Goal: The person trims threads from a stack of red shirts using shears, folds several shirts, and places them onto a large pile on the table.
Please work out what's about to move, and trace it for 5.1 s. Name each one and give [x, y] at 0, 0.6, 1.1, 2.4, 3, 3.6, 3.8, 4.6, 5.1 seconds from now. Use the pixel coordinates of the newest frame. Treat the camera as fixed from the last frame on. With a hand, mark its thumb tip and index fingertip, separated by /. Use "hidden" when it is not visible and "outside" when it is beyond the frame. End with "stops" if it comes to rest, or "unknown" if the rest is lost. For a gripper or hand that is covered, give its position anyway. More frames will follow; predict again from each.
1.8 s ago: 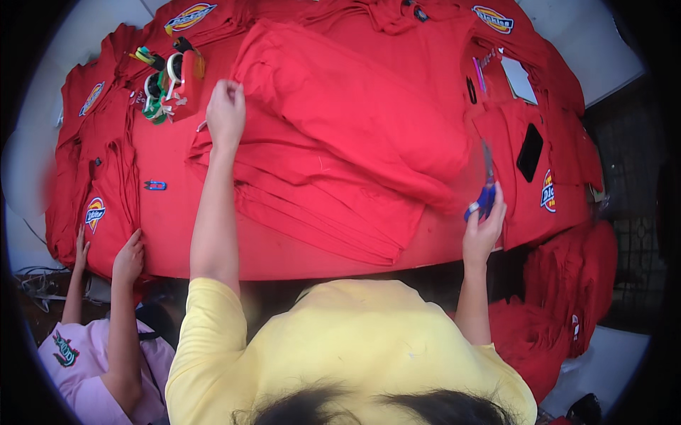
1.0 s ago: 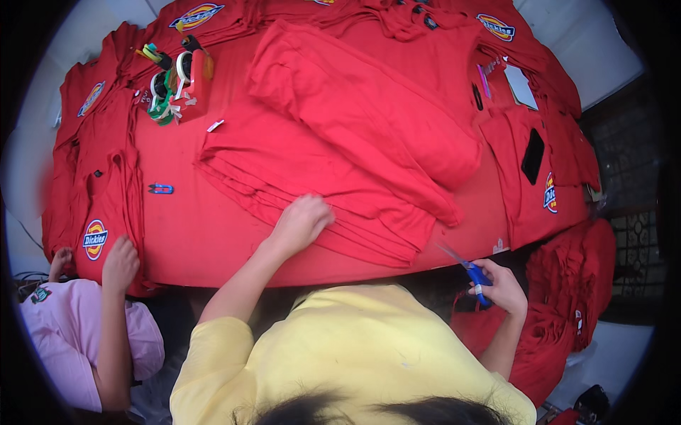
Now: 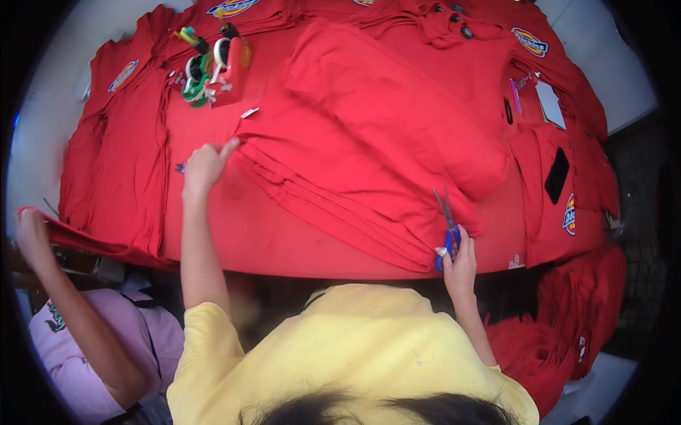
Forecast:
blue-handled shears: [451, 229] [470, 240] [465, 221] [444, 243] [438, 245] [460, 211] [548, 148] [462, 215] [505, 214]
left hand: [239, 137]/[220, 150] [219, 126]/[214, 122] [215, 130]/[227, 115] [216, 142]/[213, 143] [279, 176]/[270, 172] [228, 101]/[225, 109] [254, 66]/[252, 61] [257, 225]/[225, 212] [305, 317]/[306, 294]
right hand: [443, 249]/[458, 225] [461, 257]/[474, 232] [476, 231]/[474, 203] [452, 261]/[445, 235] [451, 258]/[442, 235] [477, 222]/[467, 195] [525, 161]/[540, 142] [458, 231]/[466, 204] [497, 224]/[511, 206]

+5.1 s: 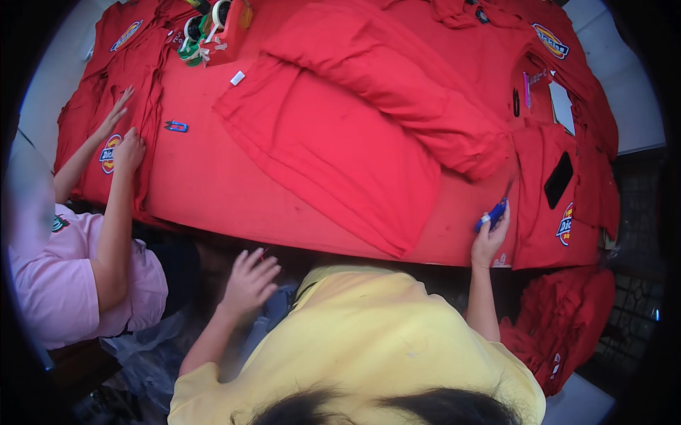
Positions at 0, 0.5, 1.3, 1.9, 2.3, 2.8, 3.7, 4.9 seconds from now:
blue-handled shears: [498, 209] [494, 207] [500, 205] [412, 231] [431, 234] [426, 254] [419, 252] [410, 234]
stack of red sleeveless shirts: [362, 112] [362, 112] [362, 112] [364, 104] [367, 100] [367, 105] [367, 101] [369, 97]
left hand: [275, 284]/[278, 260] [323, 236]/[324, 222] [434, 315]/[450, 303] [367, 203]/[355, 209] [381, 219]/[371, 198] [386, 227]/[382, 208] [392, 230]/[393, 210] [391, 223]/[388, 197]
right hand: [488, 218]/[505, 203] [485, 217]/[503, 200] [488, 215]/[504, 198] [418, 245]/[418, 220] [431, 259]/[433, 225] [431, 277]/[437, 245] [424, 275]/[430, 243] [419, 258]/[417, 225]

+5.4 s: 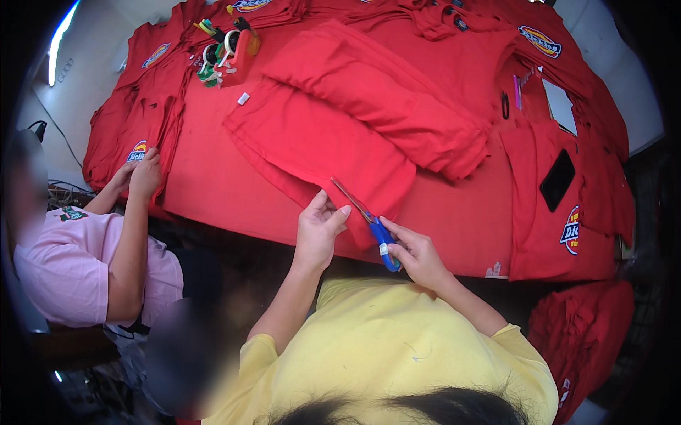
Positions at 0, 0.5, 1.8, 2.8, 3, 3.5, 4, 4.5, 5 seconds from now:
blue-handled shears: [376, 224] [369, 219] [344, 207] [325, 193] [328, 189] [321, 179] [341, 155] [380, 243] [424, 176]
stack of red sleeveless shirts: [362, 115] [360, 115] [352, 111] [348, 111] [348, 110] [345, 109] [345, 110] [348, 111] [362, 102]
left hand: [349, 208]/[343, 184] [347, 208]/[341, 183] [321, 189]/[320, 171] [308, 178]/[308, 163] [307, 177]/[307, 160] [302, 173]/[299, 155] [288, 182]/[282, 176] [295, 237]/[288, 235] [245, 69]/[244, 73]
right hand: [386, 249]/[383, 217] [384, 241]/[377, 213] [364, 234]/[360, 203] [348, 218]/[345, 188] [351, 217]/[348, 190] [347, 207]/[342, 181] [359, 195]/[368, 160] [392, 265]/[391, 231] [430, 193]/[428, 165]

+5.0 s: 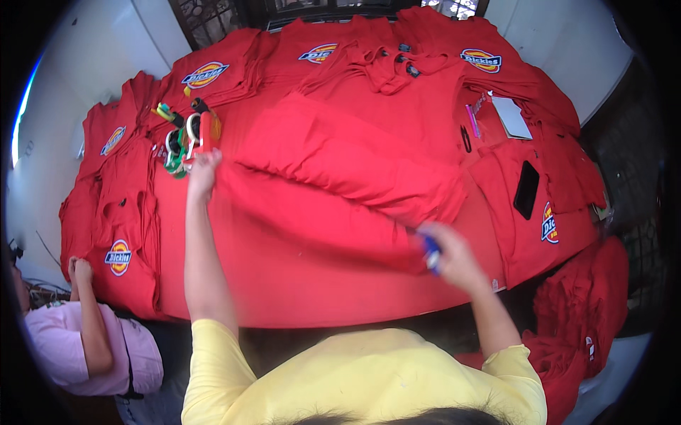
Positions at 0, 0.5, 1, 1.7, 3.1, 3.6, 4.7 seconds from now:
blue-handled shears: [430, 246] [441, 158] [454, 160] [498, 156] [493, 136] stops
stack of red sleeveless shirts: [346, 175] [377, 139] [377, 138] [381, 170] [395, 167] [339, 143] [381, 174]
left hand: [220, 154]/[219, 157] [318, 146]/[335, 105] [296, 159]/[305, 148] [369, 270]/[368, 238] [362, 279]/[351, 270] [219, 239]/[186, 186] [581, 297]/[597, 285]
right hand: [429, 250]/[424, 228] [422, 178]/[452, 161] [437, 177]/[466, 155] [495, 152]/[499, 158] [302, 113]/[322, 85] outside [476, 139]/[473, 126]

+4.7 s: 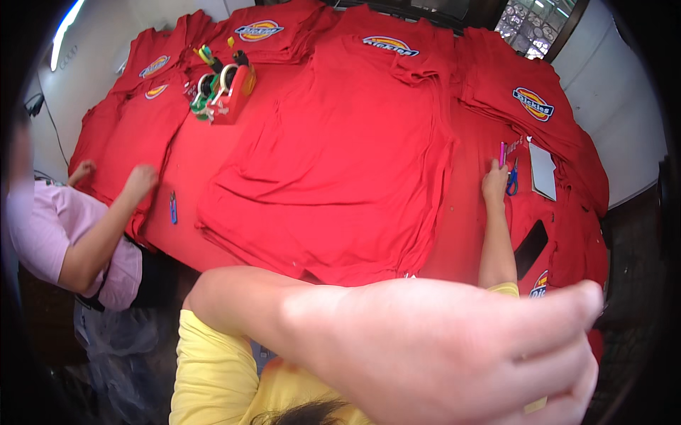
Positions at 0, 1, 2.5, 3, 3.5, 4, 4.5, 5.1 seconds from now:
stack of red sleeveless shirts: [335, 175] [339, 218] [339, 171] [327, 219] [316, 213] [343, 177] [343, 179] [348, 179]
left hand: [512, 395]/[535, 392] [208, 189]/[209, 202] [284, 144]/[260, 134] [255, 175]/[246, 171] [284, 136]/[275, 118] [300, 91]/[295, 88] [353, 108]/[353, 96] [360, 123]/[364, 114]
right hand: [493, 173]/[494, 159] [409, 309]/[444, 267] [427, 154]/[446, 153] [431, 194]/[448, 188] [376, 179]/[370, 164] [399, 113]/[416, 105] [372, 95]/[372, 93] [440, 111]/[430, 111]

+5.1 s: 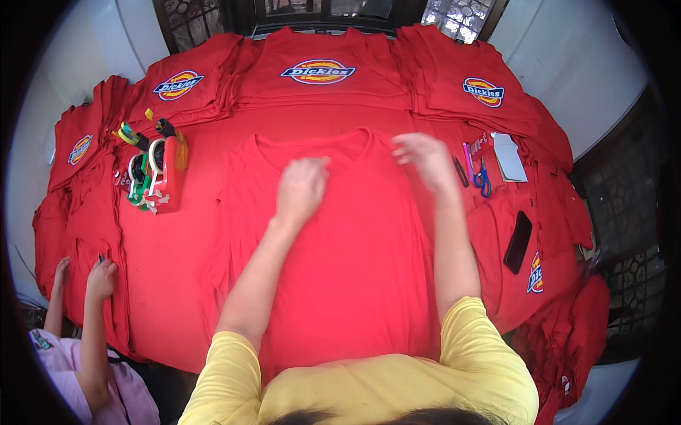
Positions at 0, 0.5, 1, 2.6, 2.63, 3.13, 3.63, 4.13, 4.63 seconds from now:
stack of red sleeveless shirts: [330, 244] [328, 251] [326, 242] [326, 259] [325, 259] [325, 259] [319, 261] [320, 262] [309, 259]
left hand: [324, 175]/[326, 163] [328, 214]/[326, 190] [239, 152]/[236, 144] [235, 229]/[234, 224] [234, 229]/[233, 225] [234, 230]/[233, 226] [297, 232]/[293, 205] [226, 210]/[229, 197] [235, 275]/[220, 276]
right hand: [408, 139]/[397, 140] [366, 181]/[365, 168] [381, 136]/[375, 126] [404, 216]/[396, 208] [403, 215]/[395, 208] [402, 214]/[397, 211] [321, 223]/[312, 204] [400, 203]/[393, 194] [298, 144]/[292, 140]

